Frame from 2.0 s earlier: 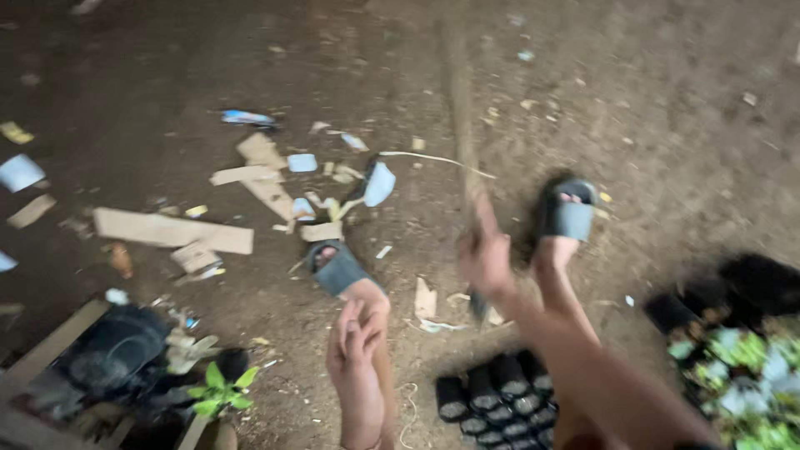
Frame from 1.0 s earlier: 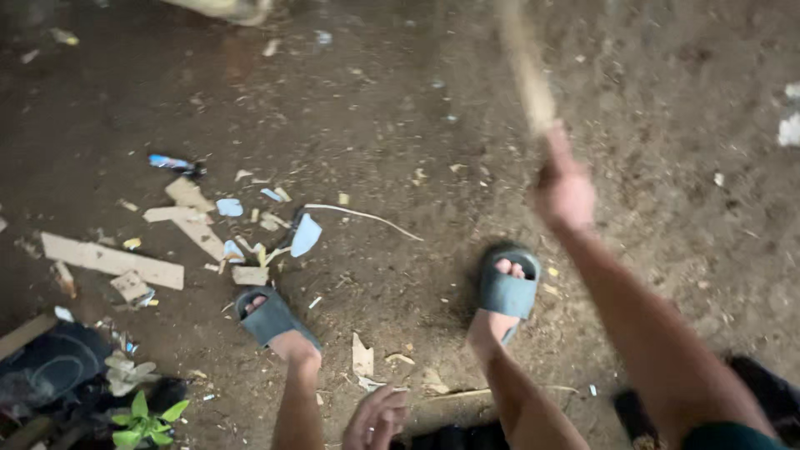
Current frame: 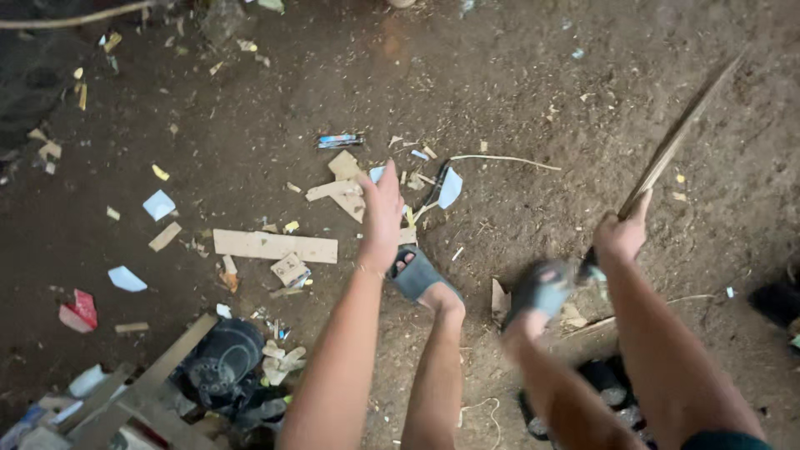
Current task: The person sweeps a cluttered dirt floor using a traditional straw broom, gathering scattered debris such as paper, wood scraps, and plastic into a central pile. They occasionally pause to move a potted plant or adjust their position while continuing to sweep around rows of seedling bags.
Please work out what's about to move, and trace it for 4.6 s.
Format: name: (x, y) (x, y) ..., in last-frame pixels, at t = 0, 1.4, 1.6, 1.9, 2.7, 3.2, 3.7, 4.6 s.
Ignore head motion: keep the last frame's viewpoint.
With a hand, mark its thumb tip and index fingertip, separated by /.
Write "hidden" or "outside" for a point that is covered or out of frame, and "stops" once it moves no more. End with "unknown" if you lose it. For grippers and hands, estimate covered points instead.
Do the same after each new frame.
straw broom: (660, 162) (508, 283) (337, 303) (505, 348) (598, 351) (548, 393) (514, 401) (399, 378)
small bottle with blue label: (340, 141) (116, 138) (113, 134) (113, 134) hidden hidden hidden hidden
pale blue curved scrap: (450, 188) (450, 188) (357, 174) (341, 159) stops
thin curved pale stick: (505, 157) (272, 204) (260, 201) (243, 199) stops
left hand: (358, 181)/(390, 163) (312, 230)/(335, 216) (282, 241)/(301, 232) (283, 266)/(293, 252) (444, 366)/(436, 343) (374, 373)/(372, 361) (351, 364)/(366, 361) (273, 360)/(296, 335)
right hand: (599, 215)/(615, 191) (458, 313)/(470, 305) (342, 354)/(349, 318) (468, 374)/(498, 361) (554, 370)/(585, 353) (500, 400)/(526, 376) (464, 408)/(483, 391) (367, 399)/(382, 374)

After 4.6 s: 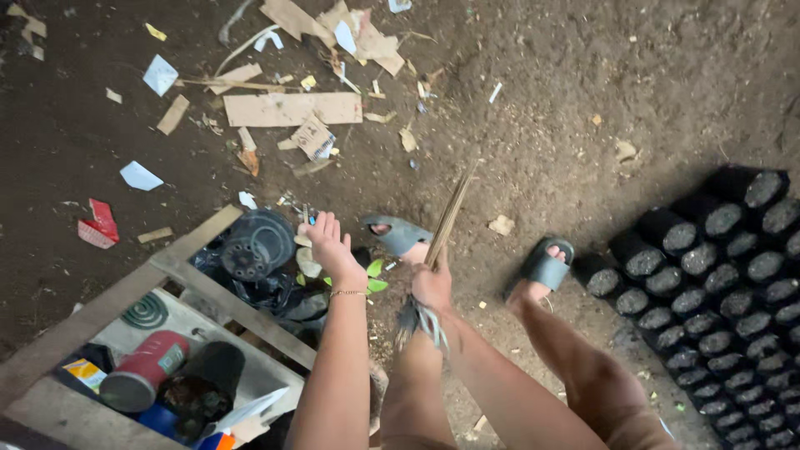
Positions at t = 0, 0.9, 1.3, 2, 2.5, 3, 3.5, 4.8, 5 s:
straw broom: (441, 238) (277, 163) (454, 99) (489, 29) (344, 63) (304, 138) (308, 196) (233, 120) outside
left hand: (305, 226)/(325, 211) (224, 223)/(250, 224) (241, 225)/(261, 227) (311, 136)/(318, 137) (240, 130)/(259, 132) (178, 137)/(202, 129) (240, 139)/(257, 136) (164, 195)/(184, 203) (171, 172)/(193, 175)
right hand: (410, 262)/(422, 239) (296, 223)/(302, 175) (425, 141)/(444, 100) (482, 54)/(483, 64) (340, 110)/(340, 79) (332, 189)/(319, 142) (340, 232)/(347, 201) (267, 193)/(257, 134) (334, 79)/(341, 19)

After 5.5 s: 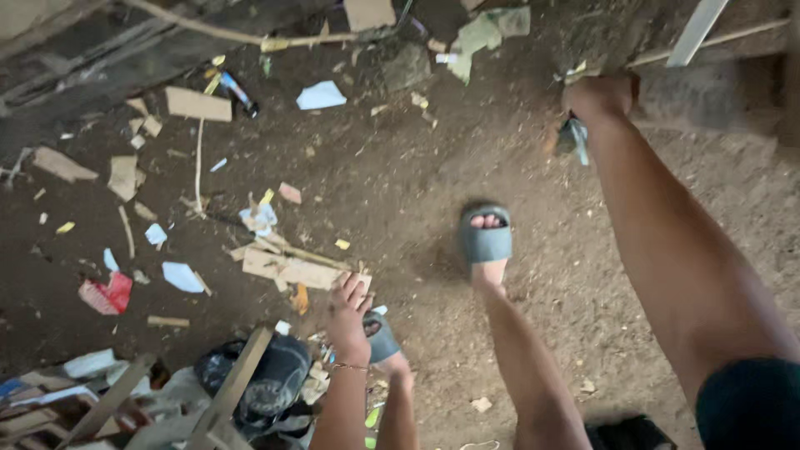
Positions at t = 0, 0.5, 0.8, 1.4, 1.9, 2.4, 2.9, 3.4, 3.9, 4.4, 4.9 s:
straw broom: (580, 81) (517, 179) (569, 99) (556, 164) (518, 23) outside outside outside (531, 112) outside (540, 78)
cream electrical cable: (269, 42) (269, 42) (269, 42) (269, 42) (269, 66) (229, 56) outside outside outside outside outside
large square cardboard piece: hidden outside outside outside outside outside outside outside outside (457, 17) (457, 17)
crumpled green wrapper: (481, 35) (449, 48) (379, 108) (392, 111) stops
left hand: (334, 284)/(349, 274) (374, 245)/(376, 238) (363, 283)/(364, 276) (373, 193)/(360, 179) (331, 72)/(304, 53) (292, 87)/(290, 78) (283, 22)/outside outside outside outside outside
right hand: (566, 98)/(582, 61) (521, 213)/(515, 152) (551, 150)/(584, 96) (555, 226)/(574, 198) (506, 113)/(534, 74) outside outside (467, 32)/outside (555, 177)/(559, 130) outside (525, 134)/(529, 142)

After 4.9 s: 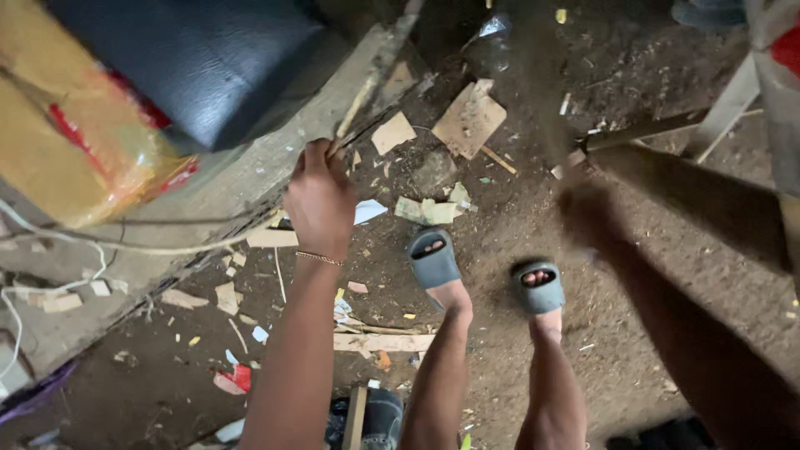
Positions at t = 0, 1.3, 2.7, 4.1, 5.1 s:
straw broom: (560, 150) (580, 122) (550, 175) (547, 327) (483, 267)
cream electrical cable: (319, 169) (289, 144) hidden hidden hidden
left hand: (331, 156)/(330, 146) (440, 291)/(432, 275) (465, 359)/(464, 326) (438, 304)/(447, 277) (408, 339)/(420, 316)
right hand: (556, 205)/(561, 209) (563, 140)/(573, 123) (537, 209)/(548, 172) (560, 366)/(565, 323) (511, 321)/(513, 281)

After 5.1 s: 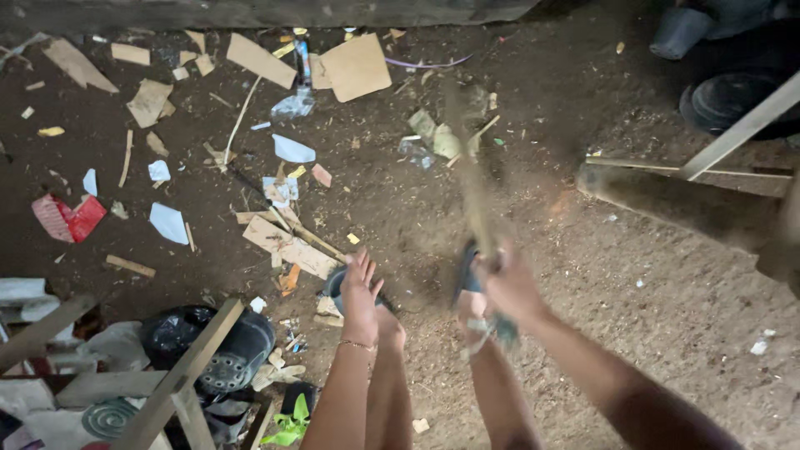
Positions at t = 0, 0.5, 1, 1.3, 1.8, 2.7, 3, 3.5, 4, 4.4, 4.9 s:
straw broom: (475, 206) (374, 193) (433, 191) (524, 111) (181, 190) (401, 262) (481, 194) (486, 233) (549, 236) (452, 255) (392, 215)
small bottle with blue label: (302, 60) (302, 60) (302, 60) (302, 60) (101, 74) (28, 51) stops
pale blue curved scrap: (294, 149) (294, 149) (294, 149) (294, 149) (294, 149) (294, 149) (294, 149) (294, 149) (294, 149) (294, 149) (229, 139)
large square cardboard piece: (355, 67) (300, 66) (190, 109) stops
rectangular cardboard piece: (261, 60) (243, 55) (175, 71) stops
crumpled green wrapper: (438, 135) (438, 135) (438, 135) (438, 135) (438, 135) (352, 135) (122, 93) (91, 76) stops
thin purple strip: (429, 65) (329, 80) (290, 73) stops
left hand: (348, 259)/(363, 250) (315, 287)/(332, 280) (294, 256)/(317, 247) (293, 254)/(316, 247) (276, 274)/(290, 260) (311, 296)/(320, 291) (347, 294)/(348, 292) (361, 314)/(368, 316) (387, 312)/(384, 302) (330, 324)/(331, 314) (186, 255)/(202, 241)
right hand: (479, 265)/(492, 234) (395, 251)/(393, 215) (426, 254)/(444, 211) (493, 115)/(511, 108) (203, 272)/(222, 220) (387, 298)/(403, 265) (464, 234)/(490, 201) (505, 284)/(511, 245) (546, 277)/(560, 240) (419, 283)/(428, 278) (383, 263)/(405, 227)

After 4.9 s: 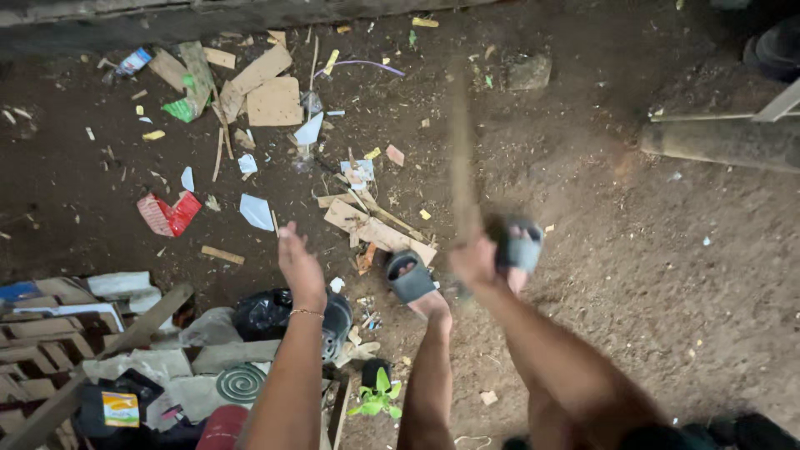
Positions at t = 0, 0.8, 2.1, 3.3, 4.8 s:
straw broom: (464, 188) (463, 186) (420, 187) (451, 202) (212, 157)
pale blue curved scrap: (309, 129) (266, 151) stops
large square cardboard piece: (274, 101) (274, 101) (274, 101) (274, 101) (226, 130)
left hand: (286, 234)/(291, 225) (367, 195)/(351, 195) (283, 231)/(290, 233) (334, 266)/(363, 254) (222, 261)/(273, 223)
right hand: (457, 235)/(478, 199) (485, 243)/(488, 222) (433, 248)/(448, 206) (426, 239)/(434, 241) (250, 220)/(250, 179)

